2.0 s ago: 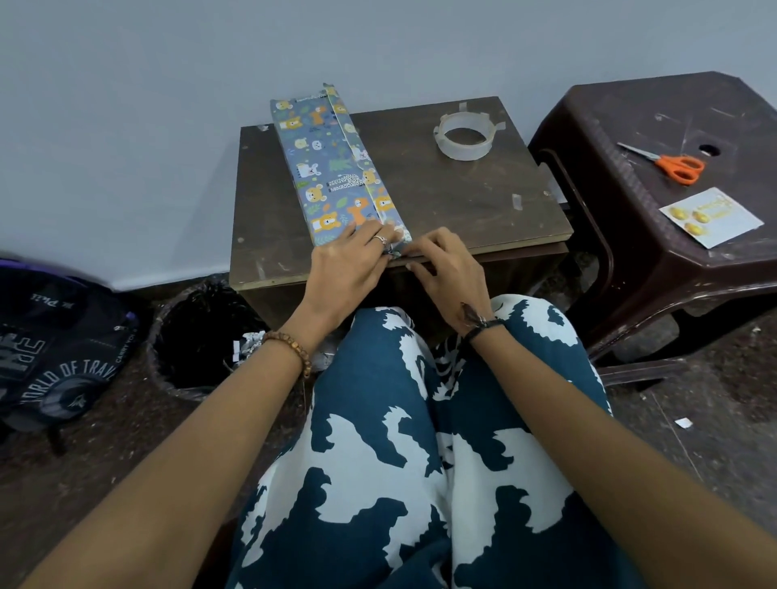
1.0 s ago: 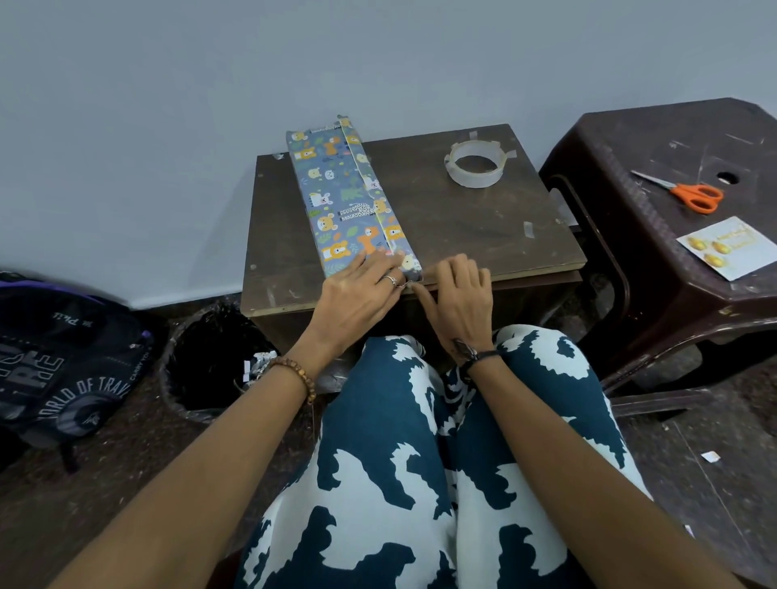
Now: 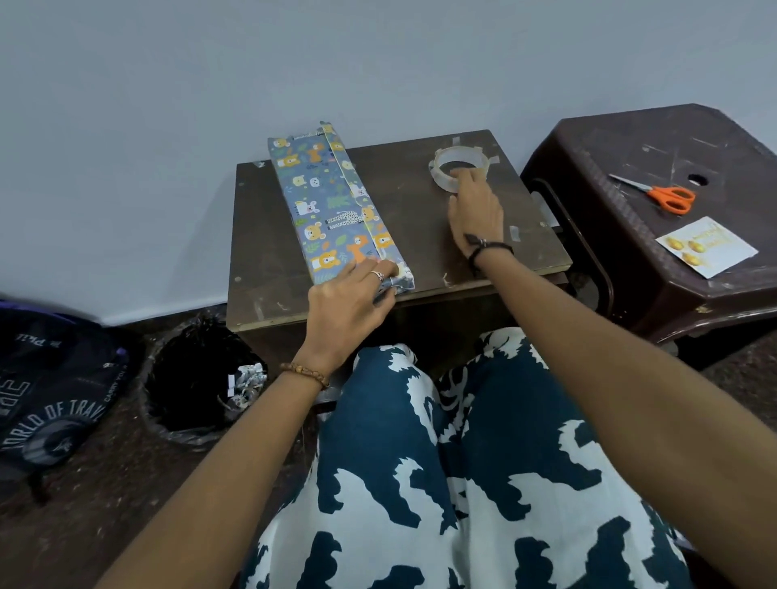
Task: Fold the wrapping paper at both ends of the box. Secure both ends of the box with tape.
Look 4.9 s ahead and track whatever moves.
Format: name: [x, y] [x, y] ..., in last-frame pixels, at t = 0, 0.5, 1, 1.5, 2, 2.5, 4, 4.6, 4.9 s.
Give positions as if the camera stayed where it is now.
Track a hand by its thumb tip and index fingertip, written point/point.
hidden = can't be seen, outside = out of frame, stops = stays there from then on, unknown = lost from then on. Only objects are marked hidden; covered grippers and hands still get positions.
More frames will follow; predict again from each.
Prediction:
roll of clear tape: [460, 168] [459, 209] [468, 221] [474, 219] stops
small piece of clear tape: hidden hidden hidden hidden [435, 280] [401, 279] hidden hidden hidden
right hand: [462, 193]/[457, 177] [448, 224]/[458, 212] [459, 242]/[465, 246] [461, 236]/[466, 245] [440, 274]/[439, 275] [403, 292]/[409, 265] [403, 280]/[398, 258] [399, 282]/[387, 270] [393, 279]/[388, 263]

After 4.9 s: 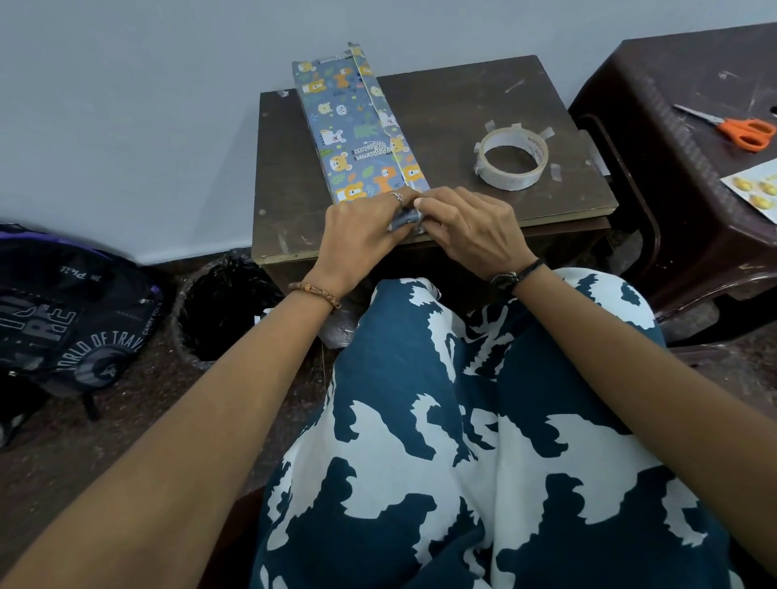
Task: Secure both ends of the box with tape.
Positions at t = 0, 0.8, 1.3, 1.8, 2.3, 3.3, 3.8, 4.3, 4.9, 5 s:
left hand: [417, 215]/[409, 201] [420, 209]/[415, 201] [422, 202]/[416, 194] [398, 209]/[404, 198] [415, 246]/[410, 212] [420, 210]/[415, 194] stops
right hand: [422, 214]/[418, 194] [422, 218]/[426, 176] [426, 221]/[424, 172] [436, 220]/[432, 160] [450, 210]/[444, 154] [482, 179]/[475, 155] [492, 168]/[489, 164] [501, 173]/[497, 173] [471, 194]/[469, 186] [463, 203]/[470, 181]

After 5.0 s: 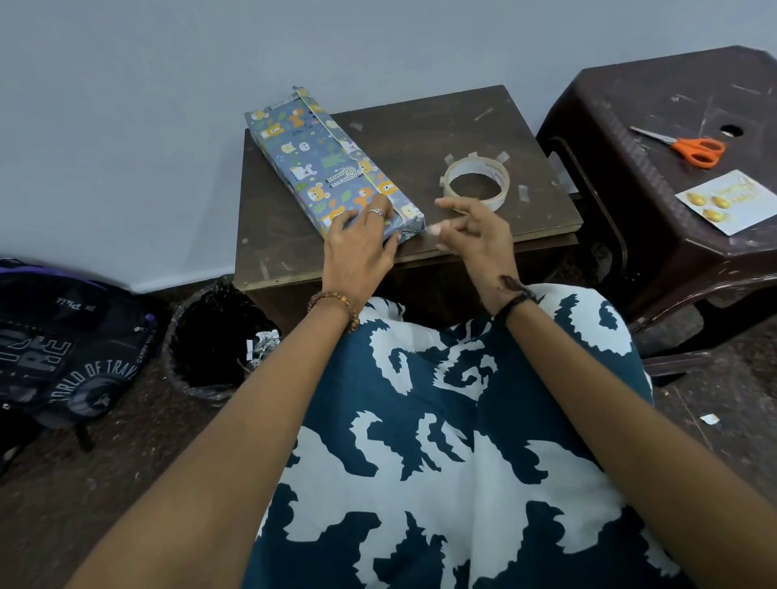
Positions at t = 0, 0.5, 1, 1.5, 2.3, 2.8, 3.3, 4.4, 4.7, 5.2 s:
small piece of clear tape: [432, 230] [411, 249] [407, 238] [404, 235] [407, 238] [407, 237] [411, 238] [401, 240] hidden hidden
left hand: [394, 233]/[384, 219] [394, 232]/[381, 216] [398, 230]/[381, 215] [407, 233]/[384, 216] [401, 222]/[386, 223] [397, 213]/[392, 216] [386, 213]/[393, 213] [385, 242]/[393, 205] [384, 244]/[385, 198] [384, 257]/[382, 204]
right hand: [431, 226]/[437, 206] [408, 248]/[419, 259] [404, 233]/[414, 249] [401, 232]/[406, 258] [406, 235]/[412, 259] [407, 233]/[414, 259] [412, 237]/[414, 258] [398, 239]/[418, 240] [395, 250]/[418, 236] [397, 252]/[418, 226]

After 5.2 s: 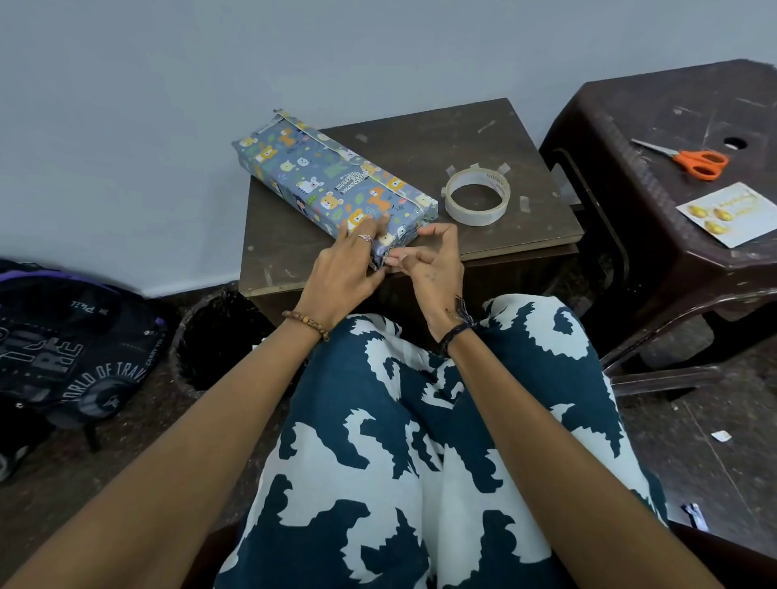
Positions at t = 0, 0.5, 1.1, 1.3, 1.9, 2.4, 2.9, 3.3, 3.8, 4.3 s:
roll of clear tape: [477, 196] [477, 196] [483, 191] [489, 189] [487, 192] [476, 175] [469, 181] stops
small piece of clear tape: hidden hidden hidden hidden hidden hidden [441, 184] [417, 240] [402, 250] hidden
left hand: [385, 266]/[383, 214] [383, 260]/[386, 227] [395, 250]/[388, 214] [396, 251]/[387, 216] [398, 250]/[389, 218] [396, 253]/[388, 215] [395, 253]/[388, 211] [394, 257]/[386, 213] stops
right hand: [398, 261]/[418, 236] [458, 224]/[452, 206] [460, 190]/[458, 174] [466, 182]/[463, 172] [455, 208]/[455, 196] [436, 253]/[441, 238] [451, 219]/[455, 223] [412, 242]/[417, 239] [408, 243]/[408, 244] [404, 244]/[402, 250]

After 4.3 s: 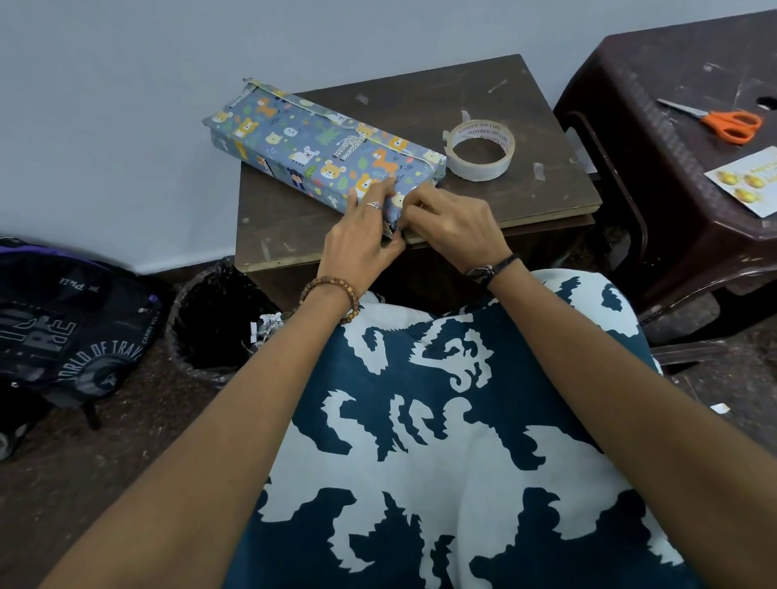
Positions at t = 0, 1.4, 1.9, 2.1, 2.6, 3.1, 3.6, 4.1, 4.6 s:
box wrapped in blue animal-print paper: [323, 152] [328, 147] [330, 146] [331, 144] [333, 141] [356, 145] [420, 42] [397, 73] [373, 124]
left hand: [397, 233]/[392, 183] [396, 222]/[388, 176] [397, 224]/[381, 180] [397, 225]/[383, 180] [389, 215]/[366, 157] [365, 157]/[342, 176] [403, 60]/[384, 71] [416, 52]/outside [418, 142]/[370, 148]
right hand: [411, 214]/[409, 221] [389, 218]/[387, 198] [391, 213]/[385, 199] [382, 203]/[386, 199] [416, 158]/[428, 143] [418, 172]/[435, 167] [444, 64]/[459, 67] [510, 55]/[541, 36] [438, 167]/[471, 182]

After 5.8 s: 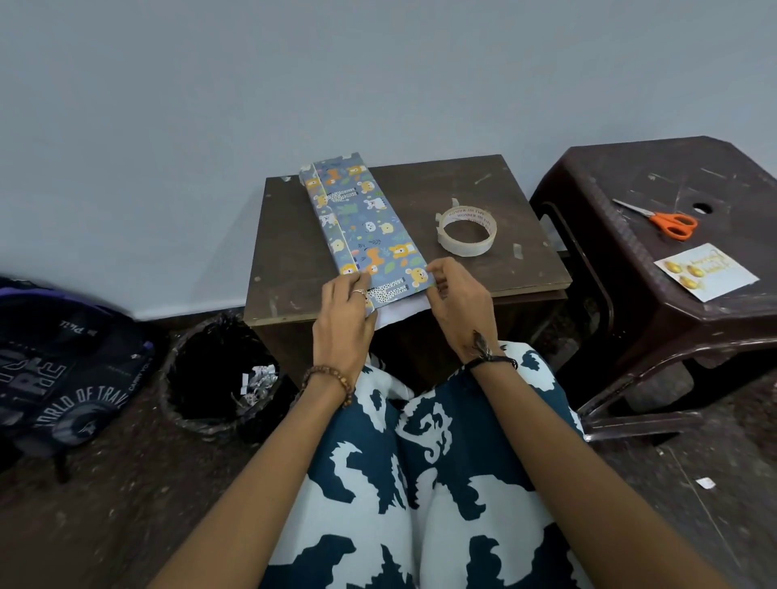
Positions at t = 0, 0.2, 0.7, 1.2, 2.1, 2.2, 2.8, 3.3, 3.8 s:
left hand: [369, 316]/[366, 277] [368, 312]/[367, 281] [351, 315]/[355, 273] [359, 300]/[362, 285] [357, 297]/[367, 301] [358, 299]/[366, 302] [365, 300]/[369, 297] [376, 328]/[358, 298] [363, 299]/[354, 298]
right hand: [428, 282]/[428, 272] [429, 285]/[426, 272] [442, 285]/[423, 261] [434, 277]/[428, 256] [434, 278]/[422, 277] [432, 279]/[422, 277] [421, 272]/[424, 262] [422, 273]/[423, 274] [425, 300]/[419, 275]

